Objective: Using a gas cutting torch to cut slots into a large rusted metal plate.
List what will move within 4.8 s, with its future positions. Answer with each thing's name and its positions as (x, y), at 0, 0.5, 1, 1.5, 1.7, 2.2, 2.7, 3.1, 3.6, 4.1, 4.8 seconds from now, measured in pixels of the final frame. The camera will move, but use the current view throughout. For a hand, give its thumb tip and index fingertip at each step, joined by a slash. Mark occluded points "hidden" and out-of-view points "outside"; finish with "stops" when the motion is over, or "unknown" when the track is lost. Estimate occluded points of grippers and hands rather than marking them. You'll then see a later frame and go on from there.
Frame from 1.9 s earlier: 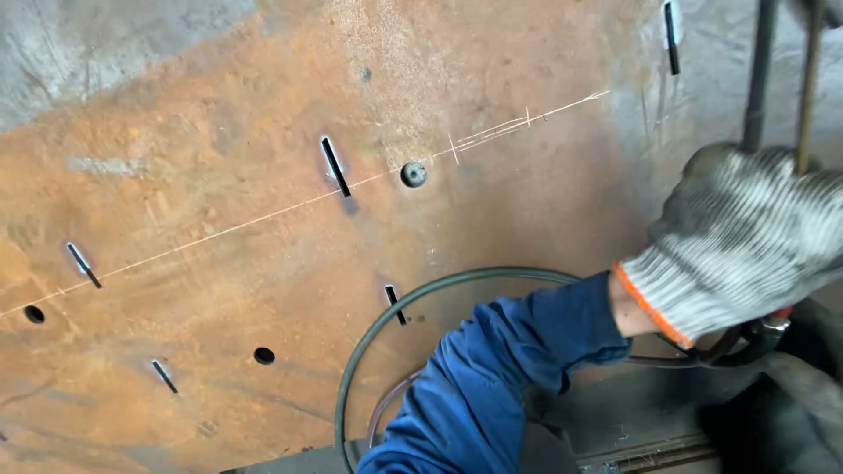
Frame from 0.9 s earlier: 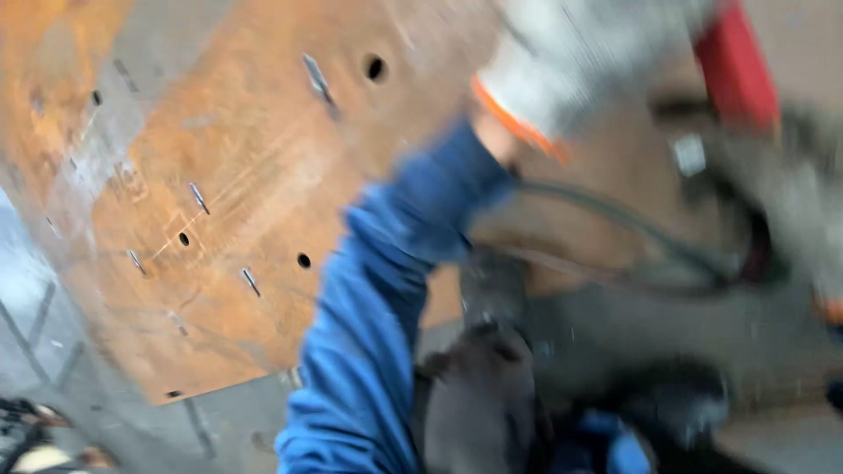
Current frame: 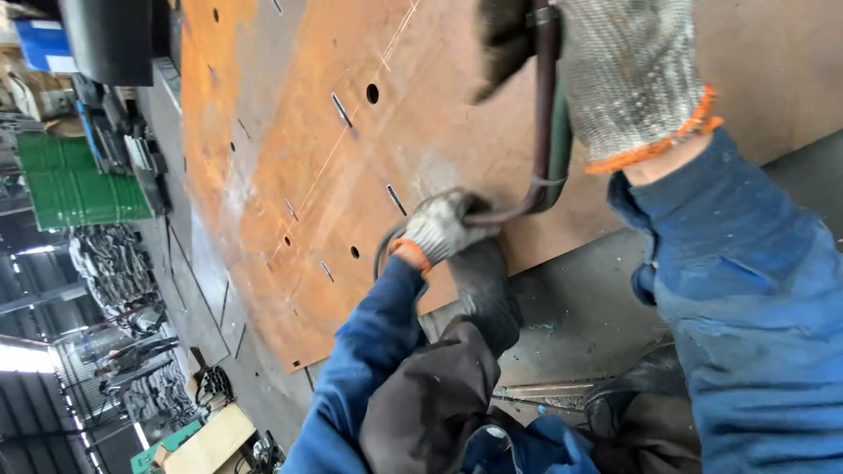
gas cutting torch with red handle: (406, 62) (390, 61) (458, 66) (450, 102) (452, 95) (472, 97) (486, 98) stops
green and maroon gas hoses: (494, 217) (507, 299) (473, 249) (489, 257) (493, 251) (485, 263) (485, 264) (488, 264) stops
left hand: (490, 229)/(482, 205) (497, 292)/(509, 270) (445, 97)/(412, 54) (462, 118)/(438, 82) (462, 110)/(439, 77) (482, 112)/(472, 79) (497, 119)/(491, 84) (496, 119)/(493, 87) stops
right hand: outside/(510, 18) (445, 158)/(444, 163) (505, 172)/(492, 156) (502, 185)/(515, 167) (499, 184)/(516, 162) (508, 184)/(516, 173) (516, 188)/(525, 174) (523, 190)/(535, 170) (525, 190)/(540, 168) stops

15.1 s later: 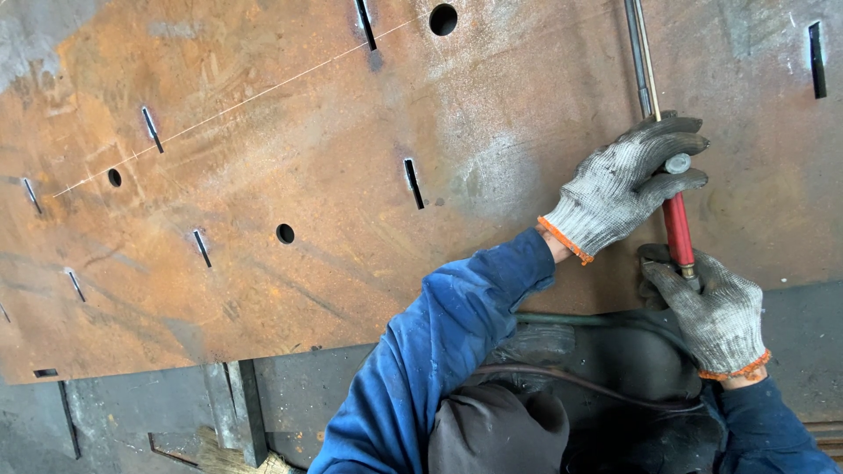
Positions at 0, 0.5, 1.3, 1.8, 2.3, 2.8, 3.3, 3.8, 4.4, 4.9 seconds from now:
left hand: (695, 183)/(697, 151) (697, 186)/(697, 151) (699, 187)/(695, 147) (696, 186)/(693, 145) (697, 185)/(690, 145) (697, 185)/(689, 144) (695, 184)/(689, 139) (692, 185)/(685, 142) stops

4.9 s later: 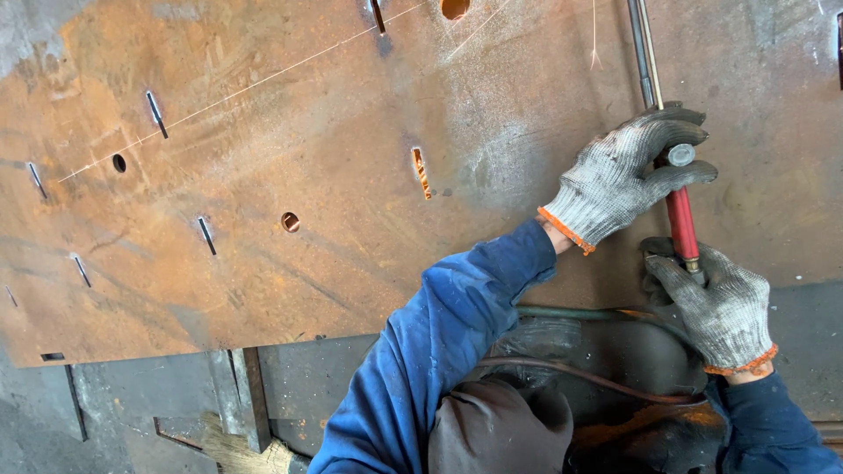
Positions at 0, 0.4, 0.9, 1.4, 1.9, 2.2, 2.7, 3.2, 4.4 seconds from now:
left hand: (706, 179)/(701, 133) (704, 180)/(698, 131) (702, 180)/(695, 135) (702, 180)/(695, 132) (699, 179)/(691, 136) (697, 179)/(692, 132) (693, 180)/(689, 130) stops

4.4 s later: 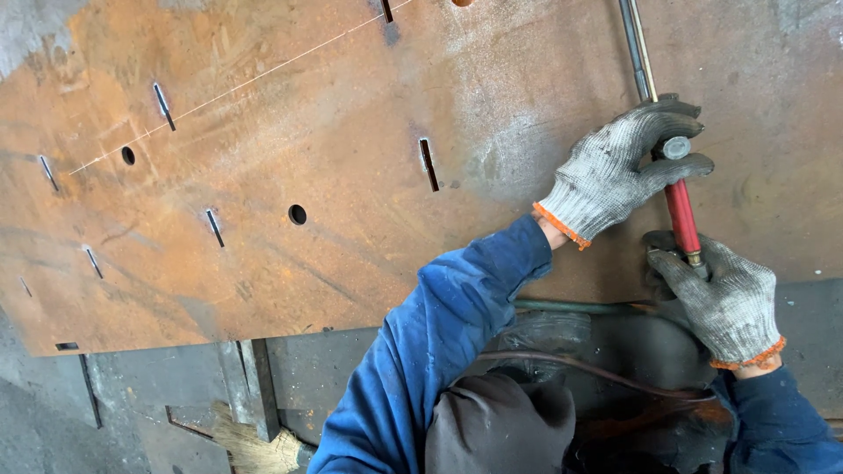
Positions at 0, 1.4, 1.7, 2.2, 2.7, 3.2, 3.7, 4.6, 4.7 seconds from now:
gas cutting torch with red handle: (661, 136) (654, 137) (653, 137) (652, 137) (650, 138) (648, 138) stops
left hand: (701, 174)/(694, 127) (694, 176)/(688, 127) (694, 177)/(685, 129) (691, 176)/(683, 127) (689, 175)/(681, 125) (686, 175)/(678, 126) stops

